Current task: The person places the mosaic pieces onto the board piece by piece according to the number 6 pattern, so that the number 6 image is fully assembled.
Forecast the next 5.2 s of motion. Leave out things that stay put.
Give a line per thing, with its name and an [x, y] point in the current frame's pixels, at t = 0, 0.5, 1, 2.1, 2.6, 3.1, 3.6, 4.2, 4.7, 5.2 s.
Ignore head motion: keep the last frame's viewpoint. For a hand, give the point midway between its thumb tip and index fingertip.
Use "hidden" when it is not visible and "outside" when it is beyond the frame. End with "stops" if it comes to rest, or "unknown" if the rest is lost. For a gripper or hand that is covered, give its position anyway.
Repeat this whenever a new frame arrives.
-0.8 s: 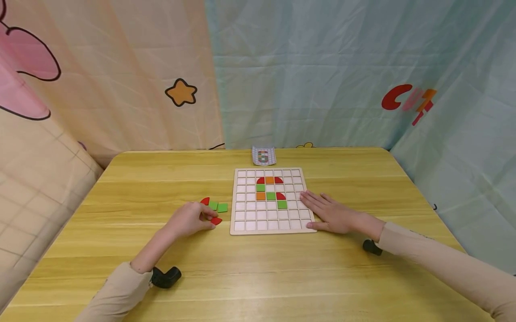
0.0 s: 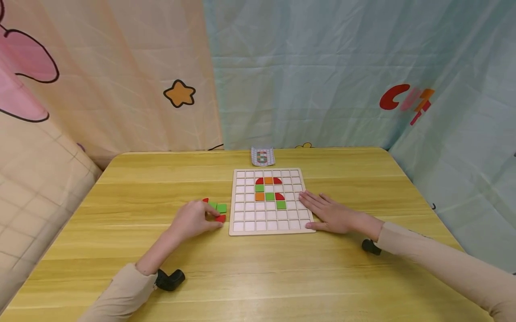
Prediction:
red quarter-circle mosaic tile: [221, 218] [234, 214] [254, 210] [280, 212] stops
left hand: [219, 223] [233, 219] [255, 213] [280, 215] [283, 216] [284, 216] [276, 211] [254, 206] [233, 204] [223, 209]

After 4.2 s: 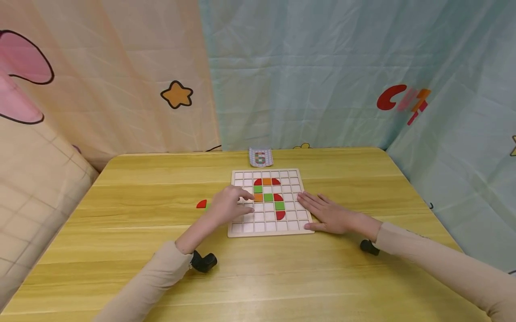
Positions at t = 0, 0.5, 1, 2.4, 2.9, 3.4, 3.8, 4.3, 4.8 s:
green square mosaic tile: [220, 210] [220, 210] [220, 210] [220, 208] [224, 206] [235, 208] [245, 209] [258, 211] [268, 215]
left hand: [252, 207] [231, 205] [222, 211] [219, 211] [223, 208] [234, 211] [245, 212] [259, 214] [268, 218]

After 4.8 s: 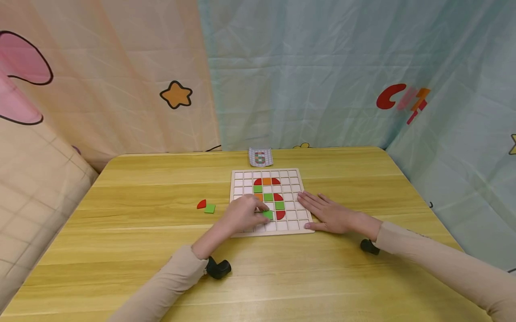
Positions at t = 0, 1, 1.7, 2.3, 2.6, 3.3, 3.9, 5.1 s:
left hand: [268, 217] [270, 217] [256, 210] [226, 201] [208, 202] [199, 204] [203, 204] [202, 207]

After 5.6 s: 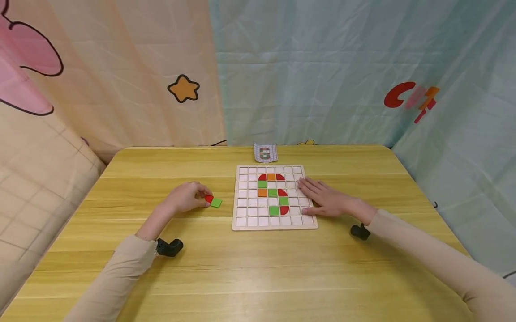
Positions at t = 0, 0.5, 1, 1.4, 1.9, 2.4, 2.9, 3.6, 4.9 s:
red quarter-circle mosaic tile: [209, 199] [208, 199] [208, 199] [207, 198] [207, 199] [213, 199] [227, 201] [250, 203] [264, 209]
left hand: [207, 201] [207, 202] [208, 201] [207, 202] [207, 201] [214, 203] [228, 206] [252, 206] [266, 212]

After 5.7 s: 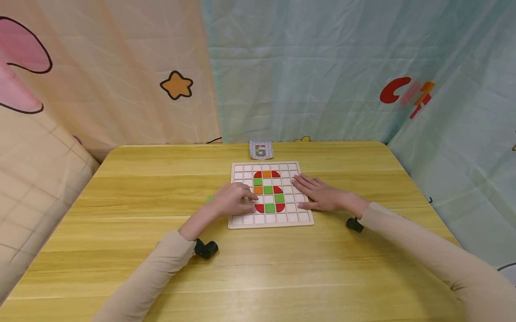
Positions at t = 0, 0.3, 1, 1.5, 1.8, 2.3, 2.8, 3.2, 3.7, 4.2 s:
green square mosaic tile: [210, 199] [210, 199] [210, 199] [211, 202] [211, 202] [215, 201] [227, 196] [241, 195] [251, 199] [258, 199]
left hand: [255, 207] [241, 201] [217, 200] [210, 203] [210, 204] [212, 203] [226, 198] [239, 198] [250, 200] [256, 200]

